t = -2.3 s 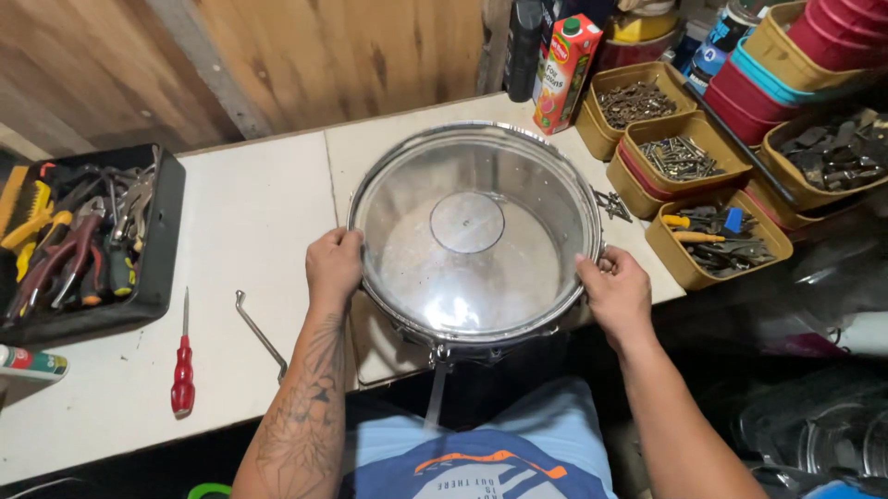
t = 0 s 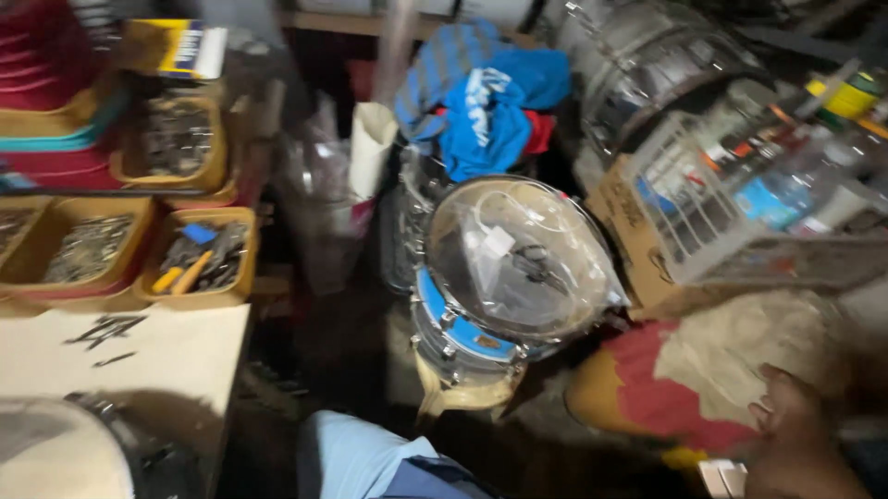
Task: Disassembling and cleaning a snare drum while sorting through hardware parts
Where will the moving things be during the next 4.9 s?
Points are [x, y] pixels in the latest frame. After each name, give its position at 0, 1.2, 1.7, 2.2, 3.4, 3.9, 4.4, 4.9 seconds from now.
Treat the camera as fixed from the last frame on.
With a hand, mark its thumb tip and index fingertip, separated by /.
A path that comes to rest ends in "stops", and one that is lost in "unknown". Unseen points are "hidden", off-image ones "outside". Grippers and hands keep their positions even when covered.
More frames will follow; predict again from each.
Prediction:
beige cloth rag: [742, 353] hidden hidden outside outside outside outside outside

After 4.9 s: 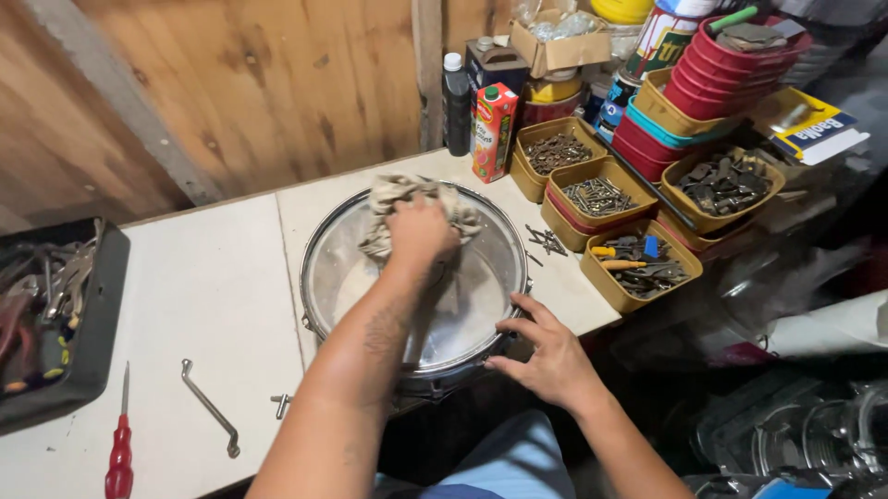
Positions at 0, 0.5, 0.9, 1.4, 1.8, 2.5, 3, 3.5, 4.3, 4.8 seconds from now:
beige cloth rag: [416, 218] [475, 245] [416, 295] [367, 231] [461, 222] [374, 242] [352, 255] [455, 265] [395, 221] [479, 246]
left hand: [455, 231]/[436, 212] [500, 289]/[500, 264] [424, 359]/[439, 326] [404, 247]/[385, 219] [494, 255]/[483, 228] [408, 271]/[400, 255] [385, 283]/[363, 250] [486, 306]/[475, 277] [443, 226]/[406, 212] [505, 297]/[489, 265]

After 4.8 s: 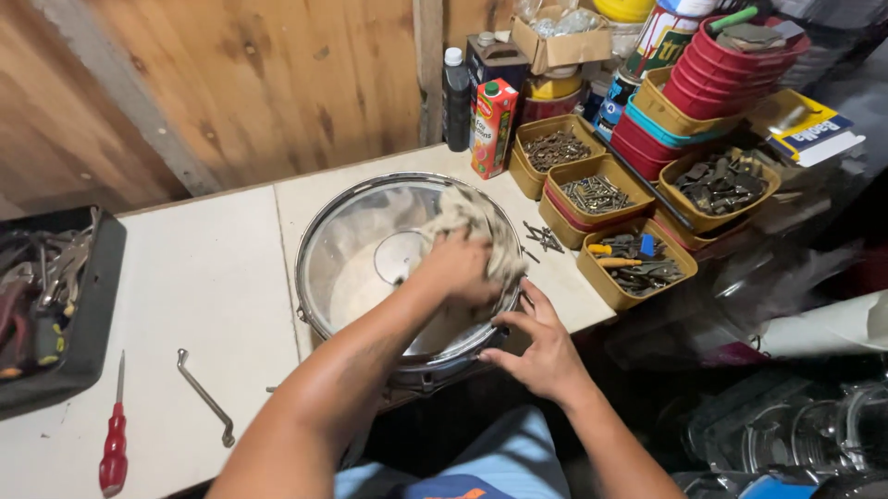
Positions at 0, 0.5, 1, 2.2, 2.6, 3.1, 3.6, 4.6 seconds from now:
beige cloth rag: [475, 243] [357, 284] [394, 222] [368, 248] [376, 265] [386, 282] [417, 236] [395, 297]
left hand: [499, 294]/[483, 262] [396, 306]/[361, 282] [425, 231]/[395, 219] [412, 230]/[375, 229] [422, 253]/[385, 247] [441, 276]/[401, 258] [463, 236]/[432, 212] [437, 299]/[418, 273]

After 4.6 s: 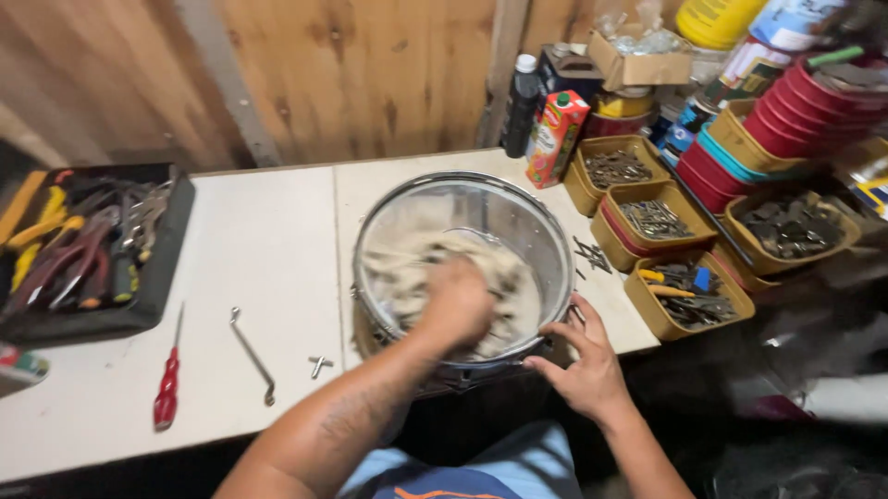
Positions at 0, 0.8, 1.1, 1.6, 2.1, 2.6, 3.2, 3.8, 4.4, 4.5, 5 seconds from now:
beige cloth rag: [444, 288] [565, 425] [531, 448] [568, 481] outside outside outside outside hidden hidden hidden
left hand: [486, 297]/[470, 269] [527, 439]/[538, 409] [492, 448]/[495, 441] [543, 476]/[576, 465] [611, 483]/[635, 483] [583, 468]/[597, 466] [558, 460]/[572, 451] [482, 368]/[499, 351] [295, 307]/[291, 301] [306, 328]/[302, 319] [289, 381]/[280, 363]
right hand: [530, 361]/[541, 333] [550, 419]/[564, 371] [567, 455]/[538, 397] outside/[595, 458] outside outside outside outside outside [678, 466]/[689, 461] [498, 433]/[502, 419]

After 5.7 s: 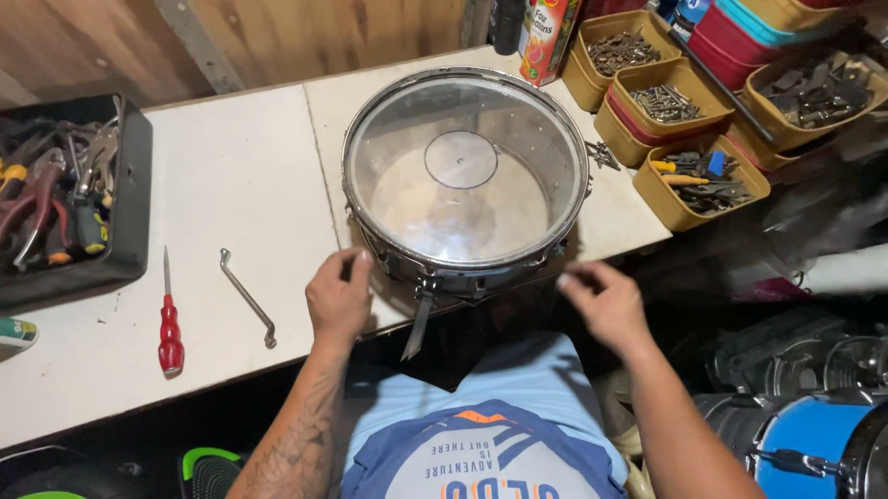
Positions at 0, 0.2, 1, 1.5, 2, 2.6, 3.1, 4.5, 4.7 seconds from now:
left hand: [366, 253]/[364, 252] [371, 213]/[362, 227] [411, 242]/[382, 251] [421, 244]/[395, 258] [344, 214]/[345, 225] [348, 157]/[345, 167] [348, 157]/[341, 168] [359, 178]/[346, 181] [362, 181]/[350, 183]
right hand: [561, 281]/[567, 268] [583, 212]/[587, 211] [579, 172]/[582, 174] [583, 163]/[582, 166] [592, 164]/[586, 172] [586, 149]/[584, 158] [579, 149]/[577, 159] [576, 165]/[574, 171] [580, 173]/[573, 178]

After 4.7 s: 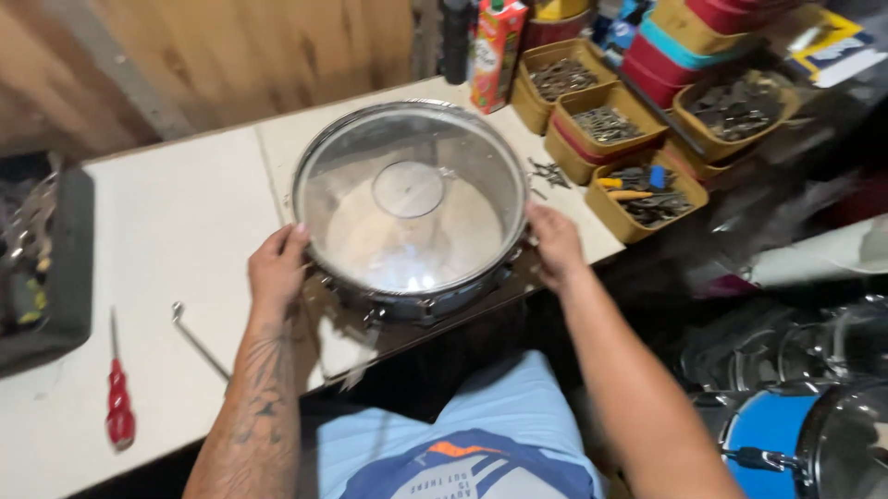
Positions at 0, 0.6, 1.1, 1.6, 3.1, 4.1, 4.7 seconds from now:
metal tension rod: hidden [538, 188] hidden hidden [414, 300] [415, 302] [522, 233]
left hand: [314, 225]/[303, 226] [268, 307]/[257, 300] unknown
right hand: [528, 200]/[523, 204] [542, 217]/[544, 215] [520, 172]/[529, 156] [528, 188]/[541, 185] [427, 293]/[428, 288] [426, 299]/[432, 294] [540, 228]/[541, 236]

